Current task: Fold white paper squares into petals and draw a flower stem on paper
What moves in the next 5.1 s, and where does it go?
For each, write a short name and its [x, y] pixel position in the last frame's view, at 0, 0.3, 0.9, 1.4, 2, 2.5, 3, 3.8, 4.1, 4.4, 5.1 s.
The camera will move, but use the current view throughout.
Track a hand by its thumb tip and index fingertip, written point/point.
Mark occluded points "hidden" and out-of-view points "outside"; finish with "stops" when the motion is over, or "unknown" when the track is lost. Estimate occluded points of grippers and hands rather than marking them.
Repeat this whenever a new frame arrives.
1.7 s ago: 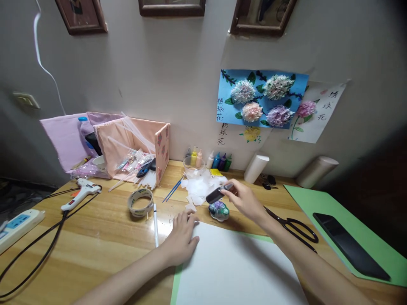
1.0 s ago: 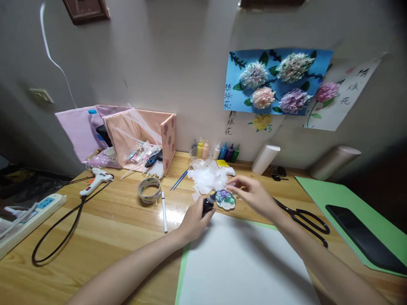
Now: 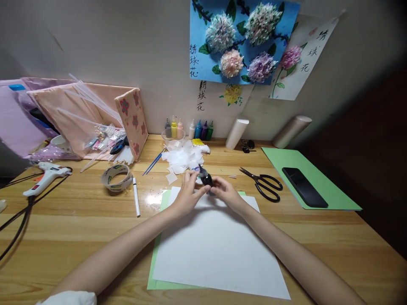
black paint squeeze bottle: [205, 176] [230, 164] [224, 169] [213, 163] [207, 161] stops
left hand: [209, 187]/[205, 173] [205, 186]/[195, 164] [209, 189]/[197, 170] [208, 167]/[209, 160] [210, 165]/[209, 158] [207, 167]/[209, 160] [208, 167]/[209, 159] [207, 168]/[209, 161] [208, 167]/[210, 161] [212, 166]/[208, 157] [213, 169]/[210, 165]
right hand: [211, 187]/[208, 182] [233, 165]/[229, 167] [229, 170]/[227, 169] [208, 165]/[211, 163] [204, 166]/[206, 163] [206, 168]/[207, 167] [209, 168]/[206, 166] [208, 169]/[207, 168] [207, 168]/[208, 167] [205, 169]/[205, 163] [208, 169]/[206, 167]

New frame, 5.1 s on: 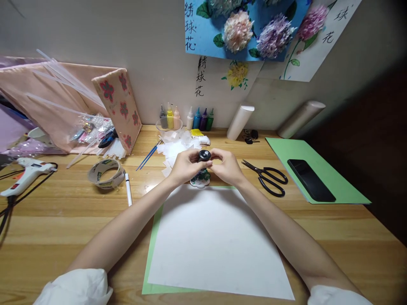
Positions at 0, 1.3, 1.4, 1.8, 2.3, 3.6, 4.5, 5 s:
black paint squeeze bottle: [204, 157] [204, 158] [205, 158] [205, 158] [205, 156] [213, 156] [208, 152] [207, 145]
small white tissue square: hidden hidden hidden hidden hidden hidden [184, 137] [204, 141]
left hand: [213, 164]/[209, 159] [213, 164]/[211, 162] [212, 164]/[211, 162] [210, 163]/[211, 161] [209, 162]/[212, 159] [208, 165]/[207, 157] [187, 138]/[185, 134] [214, 142]/[213, 146]
right hand: [207, 163]/[205, 161] [207, 162]/[205, 162] [207, 162]/[206, 162] [206, 162]/[206, 162] [206, 161]/[206, 161] [211, 164]/[209, 145] [205, 157]/[205, 149] [212, 149]/[209, 147]

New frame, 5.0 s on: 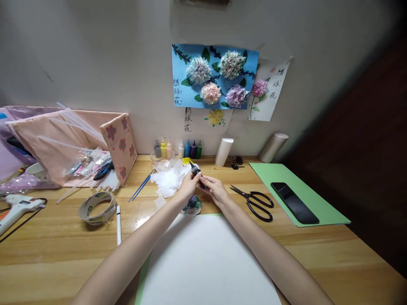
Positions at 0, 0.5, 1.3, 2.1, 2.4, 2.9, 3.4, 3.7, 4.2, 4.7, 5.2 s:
black paint squeeze bottle: [197, 174] [209, 170] [213, 171] [215, 172] [218, 170] [209, 171] [209, 174] stops
small clear bottle cap: hidden hidden [225, 196] [225, 196] [225, 195] [225, 194] [220, 155] [210, 159] [212, 164] stops
small white tissue square: [194, 170] [205, 163] hidden hidden hidden hidden [196, 168] [160, 205] [145, 225] [141, 230] hidden
left hand: [203, 171]/[202, 174] [213, 164]/[210, 169] [219, 175]/[218, 172] [219, 175]/[218, 170] [223, 174]/[221, 170] [216, 173]/[211, 169] [203, 183]/[200, 171] [157, 210]/[163, 203] [139, 222]/[148, 222] [134, 223]/[143, 227] [122, 230]/[114, 230]
right hand: [201, 178]/[198, 176] [211, 169]/[208, 171] [215, 166]/[217, 168] [216, 166]/[221, 169] [218, 164]/[220, 166] [223, 197]/[226, 195] [220, 158]/[218, 156] [211, 162]/[210, 160] [211, 167]/[210, 164] [212, 163]/[210, 163] [204, 167]/[207, 165]

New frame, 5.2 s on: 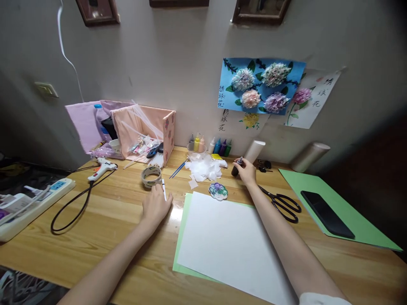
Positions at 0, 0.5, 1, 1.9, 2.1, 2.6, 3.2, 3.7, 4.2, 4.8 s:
white brush pen: [164, 191] [175, 192] [202, 195] [232, 211] [243, 220] [258, 210] [255, 209] [230, 193] [218, 191] [217, 191]
white pen cap: [163, 181] [179, 183] [206, 185] [209, 221] [216, 231] [179, 177] hidden hidden hidden hidden
large white paper sheet: [232, 243] [232, 243] [232, 243] [232, 243] [232, 243] [232, 243] [237, 237] [241, 230] [238, 228] [238, 228]
left hand: [169, 192]/[163, 192] [173, 199]/[170, 201] [199, 204]/[197, 205] [209, 223]/[206, 222] [220, 231]/[215, 239] [182, 177]/[178, 181] [197, 198]/[197, 199] [195, 209]/[203, 206] stops
right hand: [235, 161]/[236, 160] [240, 159]/[247, 156] [221, 206]/[218, 206] [215, 209]/[211, 215] [228, 222]/[222, 229] [246, 207]/[250, 208] [244, 201]/[249, 203] [222, 188]/[217, 187] [207, 192]/[208, 192] [207, 194]/[208, 194]

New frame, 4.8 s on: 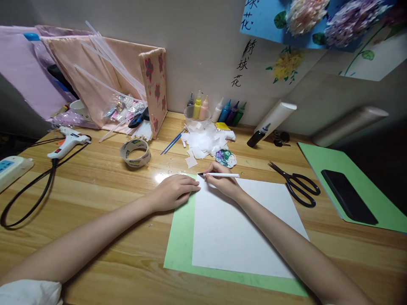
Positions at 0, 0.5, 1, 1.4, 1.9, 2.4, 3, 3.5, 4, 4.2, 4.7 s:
white brush pen: [220, 175] [224, 176] [231, 173] [222, 173] stops
right hand: [206, 176]/[208, 176] [210, 179]/[213, 180] [217, 177]/[220, 179] [207, 173]/[209, 171] stops

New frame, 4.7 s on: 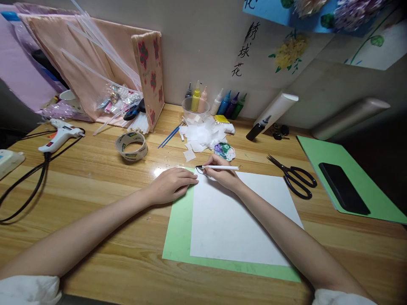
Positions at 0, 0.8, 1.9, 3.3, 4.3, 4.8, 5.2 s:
white brush pen: [219, 168] [222, 167] [223, 167] [223, 167] [227, 166] stops
right hand: [206, 169]/[207, 167] [207, 170]/[210, 169] [203, 166]/[213, 169] [204, 166]/[213, 169] [209, 167]/[217, 170] [209, 167]/[217, 169] [212, 166]/[220, 168]

